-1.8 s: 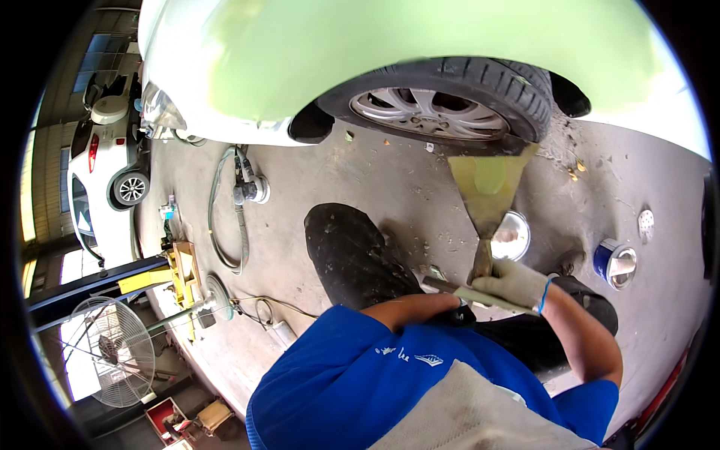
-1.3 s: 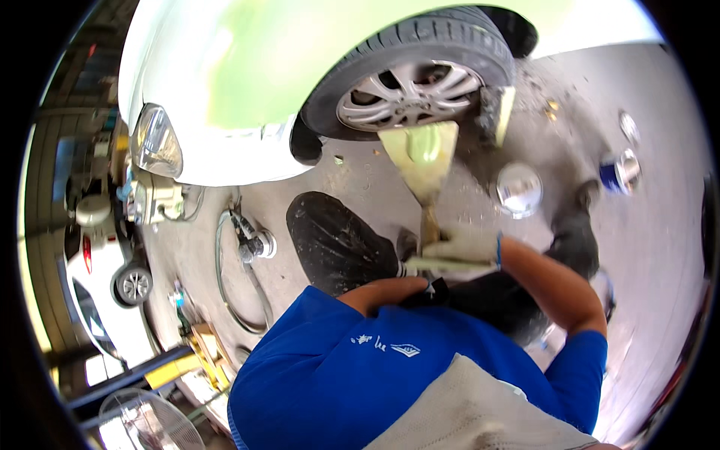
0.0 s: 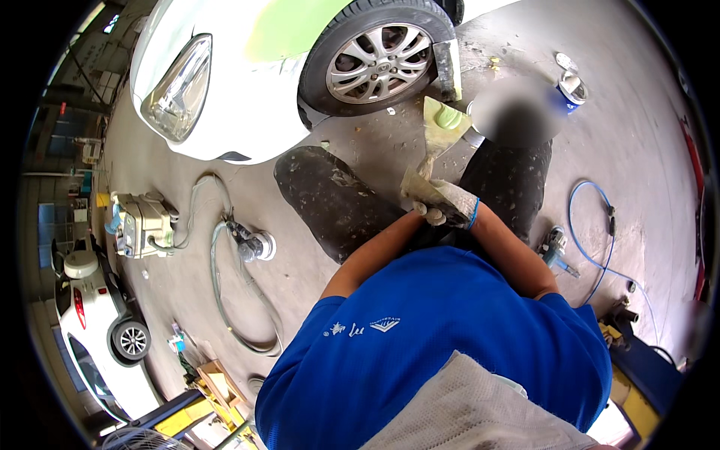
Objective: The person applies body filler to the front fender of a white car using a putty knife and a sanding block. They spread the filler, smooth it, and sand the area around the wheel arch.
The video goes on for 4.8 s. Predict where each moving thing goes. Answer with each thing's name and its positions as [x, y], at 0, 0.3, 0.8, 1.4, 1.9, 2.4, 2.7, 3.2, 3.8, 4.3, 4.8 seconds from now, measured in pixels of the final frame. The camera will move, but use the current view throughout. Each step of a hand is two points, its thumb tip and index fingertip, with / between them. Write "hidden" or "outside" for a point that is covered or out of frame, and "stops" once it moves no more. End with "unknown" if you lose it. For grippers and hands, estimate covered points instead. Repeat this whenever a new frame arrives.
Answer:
putty knife with handle and green filler: [441, 134] [433, 129] [441, 129] [420, 92] [445, 102] [440, 103] [398, 77] [388, 77] [380, 76] [421, 125] [490, 136]
flat rectangular filler spreader: [425, 191] [428, 188] [437, 187] [524, 153] [566, 151] [562, 148] [504, 112] [409, 70] [423, 85] [473, 43] [488, 26]
left hand: [446, 180]/[458, 188] [444, 171]/[458, 177] [431, 152]/[448, 153] [419, 124]/[419, 125] [438, 133]/[437, 138] [435, 132]/[434, 135] [407, 106]/[406, 114] [405, 107]/[399, 108] [391, 110]/[380, 110] [415, 146]/[406, 143] [485, 148]/[475, 147]
right hand: [415, 190]/[408, 196] [412, 182]/[406, 195] [419, 179]/[415, 194] [517, 135]/[508, 141] [556, 142]/[537, 140] [553, 141]/[536, 138] [511, 90]/[507, 87] [423, 88]/[397, 76] [435, 88]/[417, 76] [479, 39]/[471, 28] [499, 30]/[492, 21]

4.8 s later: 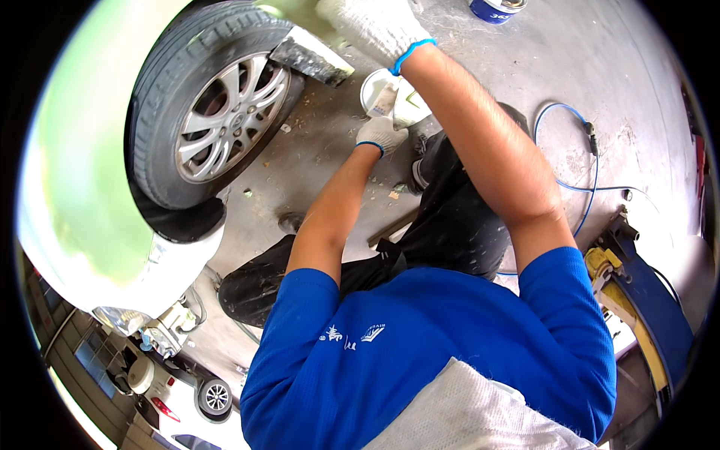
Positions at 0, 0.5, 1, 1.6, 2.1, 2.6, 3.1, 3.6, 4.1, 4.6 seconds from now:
putty knife with handle and green filler: [406, 108] [381, 90] [387, 95] stops
flat rectangular filler spreader: [302, 13] [325, 6] [269, 88] [165, 216] [168, 203] [171, 196] [169, 194] [171, 192] [174, 176] [170, 202]
left hand: [404, 128]/[394, 126] [385, 118]/[368, 108] [302, 129]/[309, 114] [186, 232]/[183, 205] [168, 211]/[165, 195] [168, 202]/[165, 186] [169, 197]/[166, 183] [170, 193]/[167, 180] [180, 181]/[177, 168] [174, 206]/[171, 195]
right hand: [322, 9]/outside outside [297, 83]/[261, 93] unknown

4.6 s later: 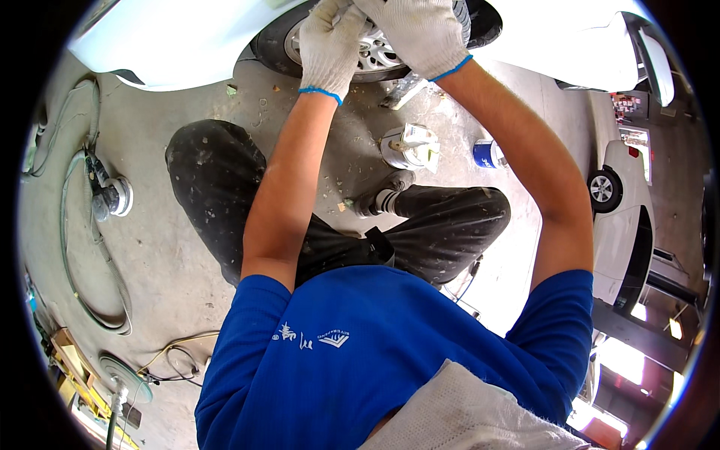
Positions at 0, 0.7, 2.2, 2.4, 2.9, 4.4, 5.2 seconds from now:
flat rectangular filler spreader: [354, 8] [359, 16] hidden hidden hidden [479, 85] [476, 84]
left hand: [355, 14]/[363, 9] [360, 15]/[366, 10] [361, 74]/[362, 68] [364, 71]/[367, 73] [366, 71]/[363, 67] [325, 186]/[319, 186] [386, 158]/[379, 143]

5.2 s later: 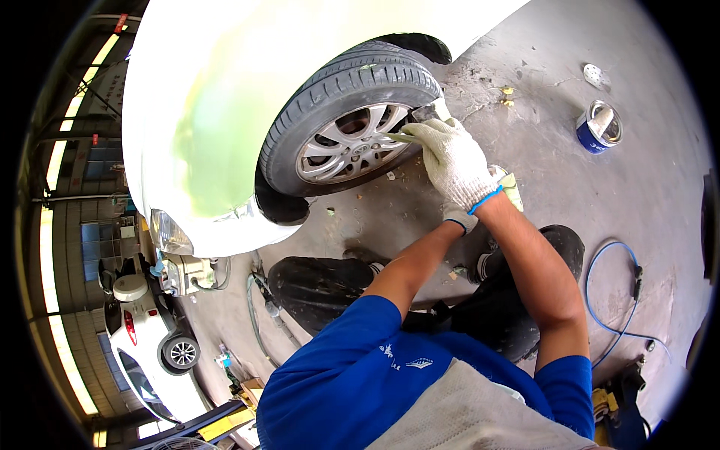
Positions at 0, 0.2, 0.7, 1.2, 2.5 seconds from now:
putty knife with handle and green filler: [507, 189] [507, 188] [471, 219] [256, 308] [267, 259]
flat rectangular filler spreader: [409, 137] [408, 138] [445, 115] [430, 86] [370, 81]
left hand: [477, 211]/[469, 196] [476, 209]/[468, 195] [460, 241]/[458, 234] [303, 298]/[297, 302] [304, 285]/[300, 288]
right hand: [429, 142]/[409, 127] [429, 143]/[408, 129] [460, 112]/[448, 99] [438, 86]/[429, 69] [395, 99]/[357, 86]

